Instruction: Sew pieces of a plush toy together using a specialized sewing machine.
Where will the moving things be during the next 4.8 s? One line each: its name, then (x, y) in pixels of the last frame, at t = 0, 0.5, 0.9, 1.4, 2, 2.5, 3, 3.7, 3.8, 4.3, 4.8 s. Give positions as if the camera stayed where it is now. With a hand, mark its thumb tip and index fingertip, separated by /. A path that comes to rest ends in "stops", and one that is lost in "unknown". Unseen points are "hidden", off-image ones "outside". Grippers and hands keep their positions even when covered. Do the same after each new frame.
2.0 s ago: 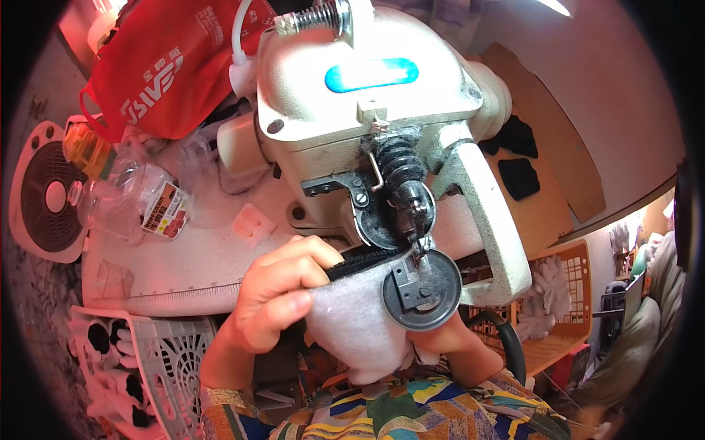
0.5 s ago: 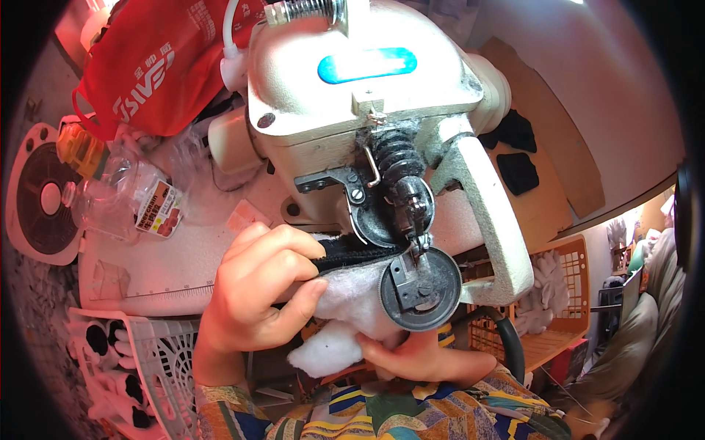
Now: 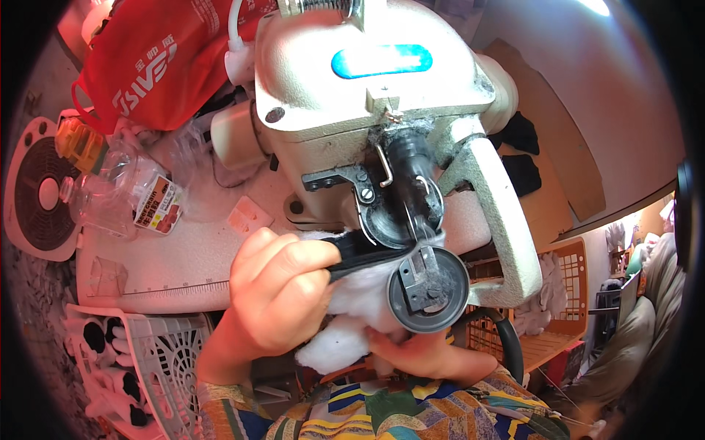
white glove with black cuff: (358, 297) (376, 336) (358, 293) (368, 293) (370, 300) (365, 297) (364, 300) (372, 300) (368, 295) (362, 299) (374, 312)
left hand: (333, 270)/(325, 277) (361, 291)/(358, 288) (330, 288)/(315, 283) (337, 274)/(326, 278) (353, 306)/(346, 292) (342, 280)/(343, 270) (344, 278)/(341, 271) (363, 281)/(352, 240) (359, 294)/(331, 233) (331, 288)/(309, 296) (370, 277)/(350, 284)
right hand: (364, 338)/(369, 292) (375, 334)/(365, 300) (382, 313)/(370, 289) (392, 312)/(389, 274) (407, 326)/(433, 251) (394, 322)/(415, 263) (389, 318)/(407, 269) (403, 303)/(425, 252) (400, 307)/(422, 253) (393, 321)/(426, 244) (414, 308)/(452, 235)

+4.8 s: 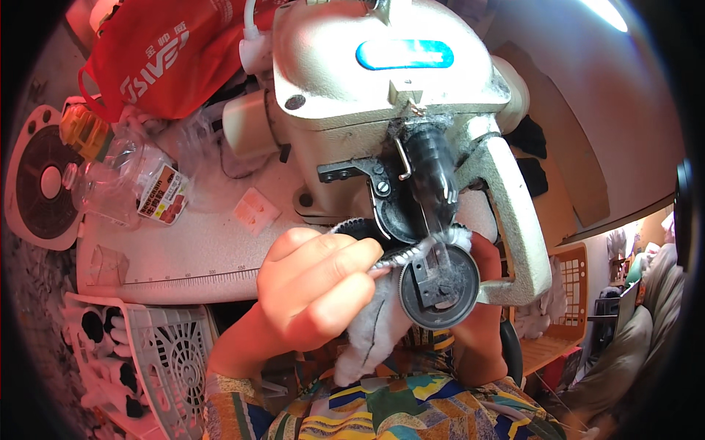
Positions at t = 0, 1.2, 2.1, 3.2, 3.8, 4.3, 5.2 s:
white glove with black cuff: (380, 308) (388, 334) (400, 381) (383, 362) (402, 376) (396, 361) (395, 328)
left hand: (379, 272)/(361, 277) (382, 348)/(383, 358) (375, 380)/(364, 376) (405, 376)/(382, 330) (417, 385)/(412, 345) (425, 383)/(394, 332) (387, 352)/(370, 332)
right hand: (419, 305)/(459, 234) (413, 320)/(415, 303) (428, 370)/(430, 364) (403, 397)/(410, 385) (414, 384)/(411, 390) (430, 365)/(453, 356) (402, 386)/(416, 368)

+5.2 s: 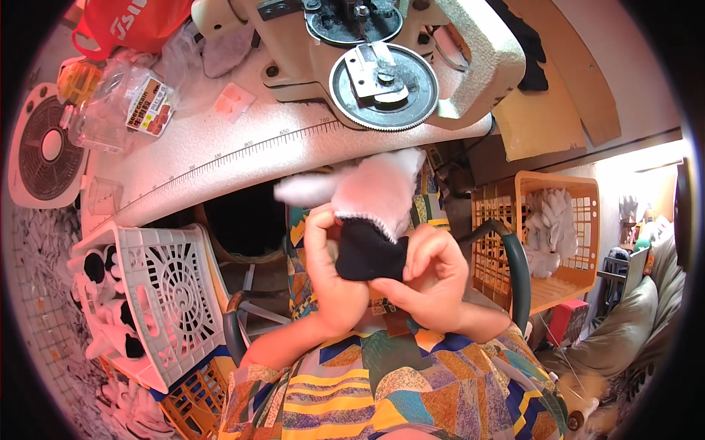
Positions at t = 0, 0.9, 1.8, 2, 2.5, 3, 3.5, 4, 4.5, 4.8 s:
white glove with black cuff: (372, 209) (374, 210) (403, 237) (383, 204) (86, 318) (127, 337) hidden hidden hidden hidden
white fleece glove: hidden hidden hidden hidden hidden hidden hidden (540, 258) (532, 251) (561, 248)
left hand: (367, 244)/(345, 216) (342, 255)/(339, 232) (397, 266)/(379, 261) (377, 255)/(371, 254) (88, 329)/(71, 312) (167, 333)/(163, 323) (166, 311)/(162, 299) (130, 295)/(121, 277) (125, 310)/(114, 287) (225, 281)/(224, 256)
right hand: (383, 284)/(397, 256) (406, 253)/(400, 215) (412, 264)/(398, 223) (409, 220)/(421, 191) (366, 257)/(357, 211) (361, 258)/(344, 226) (415, 261)/(418, 212) (542, 247)/(548, 240) (535, 242)/(540, 238) (572, 221)/(575, 226)

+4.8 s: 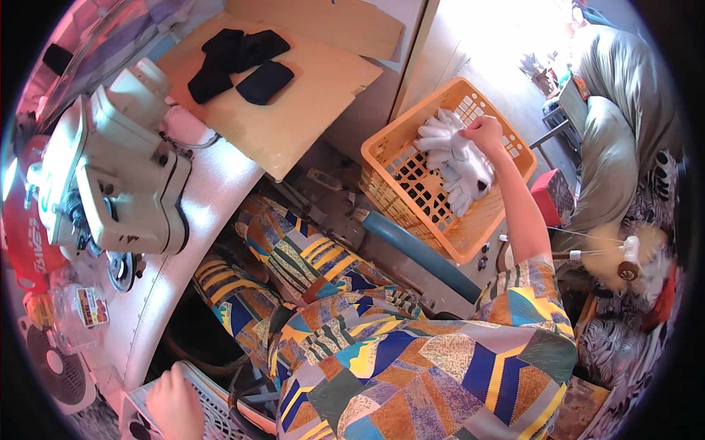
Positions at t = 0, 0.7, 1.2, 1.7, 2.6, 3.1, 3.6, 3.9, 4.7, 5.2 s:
white fleece glove: (471, 163) (267, 277) (233, 328) (217, 309) (264, 311) (256, 322) (263, 330) (262, 336) (269, 345) (258, 353)
black knit cuff: (264, 82) (264, 82) (264, 82) (271, 79) (252, 257) (220, 263) (241, 277) (247, 285) (239, 287) (219, 302)
left hand: (191, 387)/(179, 372) (281, 295)/(249, 268) (216, 354)/(199, 342) (228, 332)/(222, 330) (214, 244)/(244, 240) (195, 276)/(226, 247) (203, 298)/(241, 267) (221, 288)/(243, 276) (196, 305)/(230, 281) (187, 319)/(215, 301)
right hand: (461, 132)/(469, 134) (285, 307)/(241, 298) (252, 283)/(223, 301) (269, 81)/(274, 60) (266, 271)/(215, 242) (261, 296)/(244, 271) (264, 304)/(273, 291) (277, 301)/(279, 290) (274, 314)/(273, 280) (276, 317)/(248, 312)

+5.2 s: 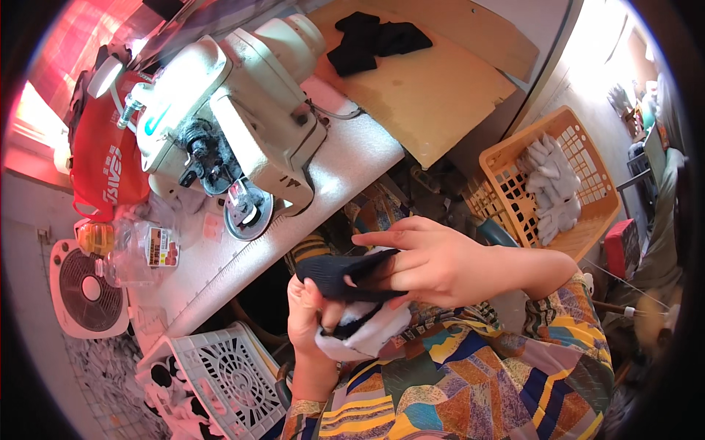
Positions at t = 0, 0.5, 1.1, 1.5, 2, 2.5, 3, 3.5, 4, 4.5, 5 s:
white fleece glove: (366, 333) (330, 345) (319, 281) (350, 308) (339, 307) (301, 270) (313, 266) (320, 285) (248, 262) (251, 257) (268, 250)
black knit cuff: (344, 275) (320, 334) (289, 313) (279, 290) (264, 275) (261, 276) (268, 282) (214, 245) (163, 201) (163, 203) (184, 203)
left hand: (302, 287)/(336, 274) (304, 327)/(301, 291) (311, 331)/(313, 328) (316, 323)/(312, 319) (315, 328)/(308, 324) (314, 322)/(294, 326) (323, 325)/(302, 321) (303, 273)/(292, 263) (229, 233)/(218, 219) (235, 225)/(226, 211) (249, 243)/(233, 232)
right hand: (398, 300)/(372, 290) (394, 328)/(351, 301) (374, 322)/(335, 301) (370, 300)/(360, 286) (360, 311)/(345, 303) (365, 298)/(357, 279) (369, 297)/(376, 294) (346, 258)/(328, 230) (277, 201)/(272, 193) (289, 183)/(282, 170) (307, 287)/(290, 275)

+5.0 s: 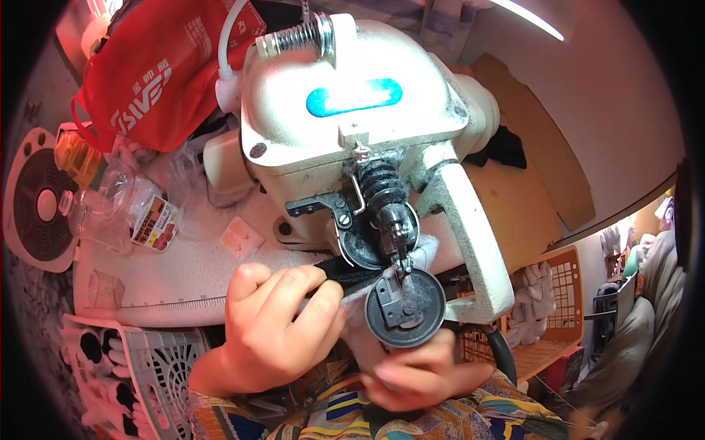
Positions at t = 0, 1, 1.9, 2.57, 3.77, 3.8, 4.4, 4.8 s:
white fleece glove: (359, 328) (365, 340) (354, 317) (360, 322) (350, 322) (350, 323) (347, 317) (361, 323)
left hand: (335, 311)/(330, 298) (336, 295)/(335, 297) (317, 313)/(310, 307) (311, 322)/(302, 318) (321, 317)/(308, 309) (320, 313)/(307, 305) (316, 293)/(292, 295) (344, 301)/(327, 309)
right hand: (376, 368)/(382, 362) (380, 331)/(395, 298) (382, 334)/(386, 302) (380, 332)/(391, 297) (353, 357)/(345, 313) (352, 356)/(344, 313) (348, 355)/(345, 315) (351, 340)/(355, 305)

